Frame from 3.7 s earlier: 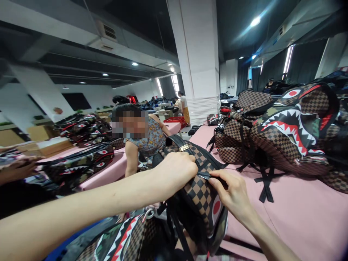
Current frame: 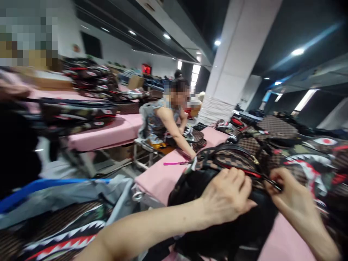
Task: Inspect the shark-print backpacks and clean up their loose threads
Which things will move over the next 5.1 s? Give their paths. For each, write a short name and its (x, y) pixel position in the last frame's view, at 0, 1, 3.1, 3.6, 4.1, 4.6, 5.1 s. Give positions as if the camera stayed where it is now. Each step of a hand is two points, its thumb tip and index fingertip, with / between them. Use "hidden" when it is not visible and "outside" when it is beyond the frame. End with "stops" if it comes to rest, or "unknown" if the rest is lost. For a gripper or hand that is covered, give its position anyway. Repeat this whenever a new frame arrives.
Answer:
checkered shark-print backpack: (223, 210) (219, 210) (219, 213) (227, 222) (227, 226) (222, 217) (220, 211)
small black thread snips: (273, 183) hidden (250, 156) (254, 165) (259, 165) (256, 167) (271, 160)
left hand: (260, 201)/(248, 178) (252, 220)/(245, 184) (227, 150)/(224, 154) (245, 236)/(220, 218) unknown
right hand: (272, 186)/(272, 182) (237, 166)/(228, 163) (242, 166)/(247, 172) (243, 171)/(251, 178) (247, 170)/(252, 179) (244, 169)/(244, 173) (260, 155)/(259, 167)

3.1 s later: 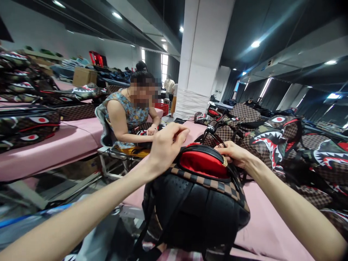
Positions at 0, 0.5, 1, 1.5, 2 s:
checkered shark-print backpack: (197, 199) (203, 205) (204, 209) (199, 203) (198, 198)
small black thread snips: (219, 141) (223, 149) (226, 148) (224, 149) (236, 140)
left hand: (196, 140)/(195, 144) (218, 212)/(196, 204) unknown
right hand: (212, 152)/(219, 156) (213, 156)/(222, 161) (215, 154)/(223, 161) (214, 154)/(216, 157) (226, 139)/(228, 149)

